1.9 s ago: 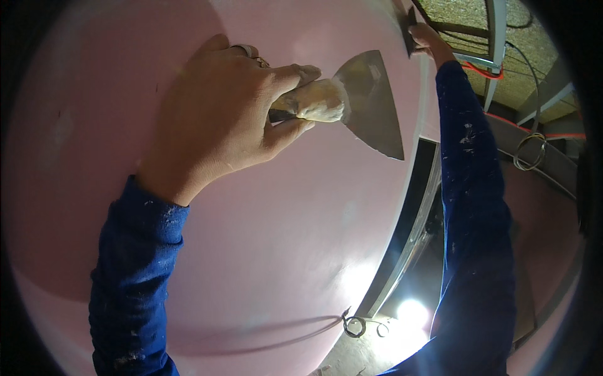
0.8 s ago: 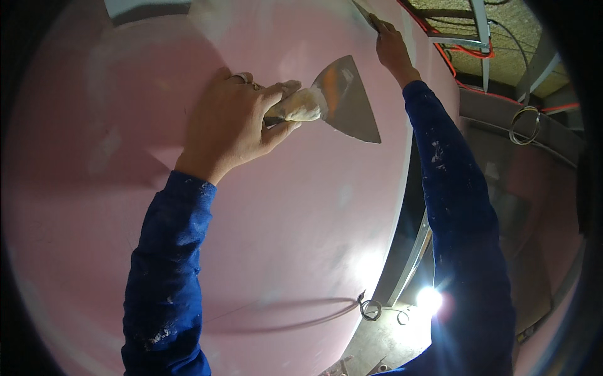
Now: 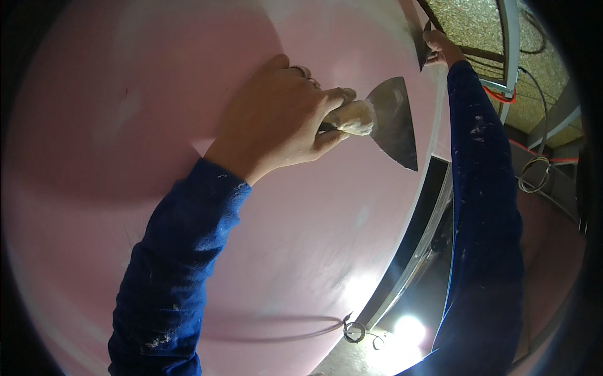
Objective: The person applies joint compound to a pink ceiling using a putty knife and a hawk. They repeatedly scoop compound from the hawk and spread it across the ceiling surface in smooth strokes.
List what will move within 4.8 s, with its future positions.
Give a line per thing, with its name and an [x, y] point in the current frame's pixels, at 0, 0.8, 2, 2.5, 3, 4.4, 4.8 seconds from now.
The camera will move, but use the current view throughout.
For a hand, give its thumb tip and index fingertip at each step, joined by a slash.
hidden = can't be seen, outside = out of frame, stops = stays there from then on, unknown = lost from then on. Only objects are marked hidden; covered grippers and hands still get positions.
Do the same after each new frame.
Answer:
putty knife with plaster-coated handle: [375, 118] [373, 121] [367, 124] [366, 127] [369, 128] [383, 108] [375, 106]
rectangular metal scraper blade: [424, 45] [433, 56] [392, 25] [416, 15] [432, 37] hidden [427, 37]
left hand: [335, 128]/[346, 96] [329, 133]/[341, 100] [327, 136]/[331, 106] [323, 138]/[327, 109] [329, 137]/[337, 104] [336, 118]/[343, 82] [329, 116]/[335, 80]
right hand: [417, 30]/[424, 31] [425, 44]/[427, 47] [403, 13]/[399, 12] [418, 32]/[410, 12] [430, 46]/[431, 29] [393, 7]/[397, 7] [412, 42]/[414, 41]

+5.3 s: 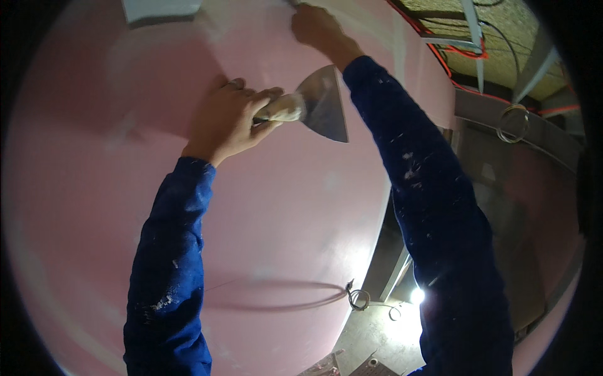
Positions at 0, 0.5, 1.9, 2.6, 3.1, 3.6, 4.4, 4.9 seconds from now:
putty knife with plaster-coated handle: [306, 106] [291, 256] outside outside stops
rectangular metal scraper blade: [293, 4] [379, 266] outside [288, 375] [288, 374] [285, 375] [287, 372] [280, 368]
left hand: [274, 116]/[282, 88] [269, 285]/[263, 269] outside outside stops
right hand: [298, 23]/[300, 21] [392, 267]/[389, 260] [294, 370]/[287, 362] [294, 372]/[288, 366] [292, 369]/[285, 363] [289, 371]/[283, 365] [292, 370]/[286, 364] [282, 360]/[278, 360]

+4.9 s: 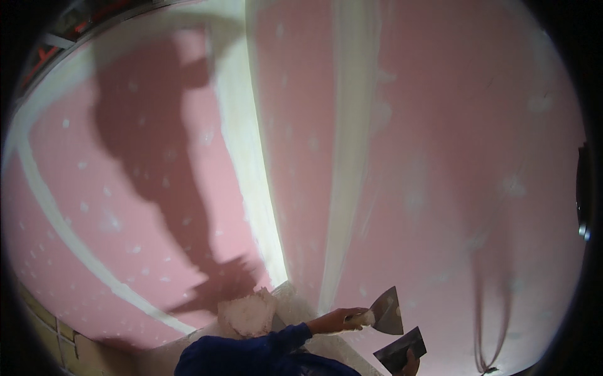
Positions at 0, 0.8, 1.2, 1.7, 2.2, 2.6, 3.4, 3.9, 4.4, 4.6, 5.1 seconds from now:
putty knife with plaster-coated handle: [379, 315] [376, 315] [353, 306] [345, 316] [346, 320] [335, 322] [326, 338] [290, 341] [286, 320] [272, 321] [248, 352]
rectangular metal scraper blade: [399, 351] [384, 355] outside outside outside outside outside outside outside outside [294, 363]
left hand: [362, 328]/[366, 309] [355, 322]/[365, 305] [336, 318]/[344, 307] [331, 323]/[335, 316] [333, 323]/[338, 317] [323, 326]/[326, 319] [317, 347]/[315, 346] [290, 352]/[285, 350] [277, 331]/[274, 323] [261, 329]/[261, 323] [243, 357]/[242, 354]
right hand: [411, 349]/[407, 346] [392, 357]/[394, 350] outside outside outside outside outside outside outside outside [294, 369]/[294, 368]

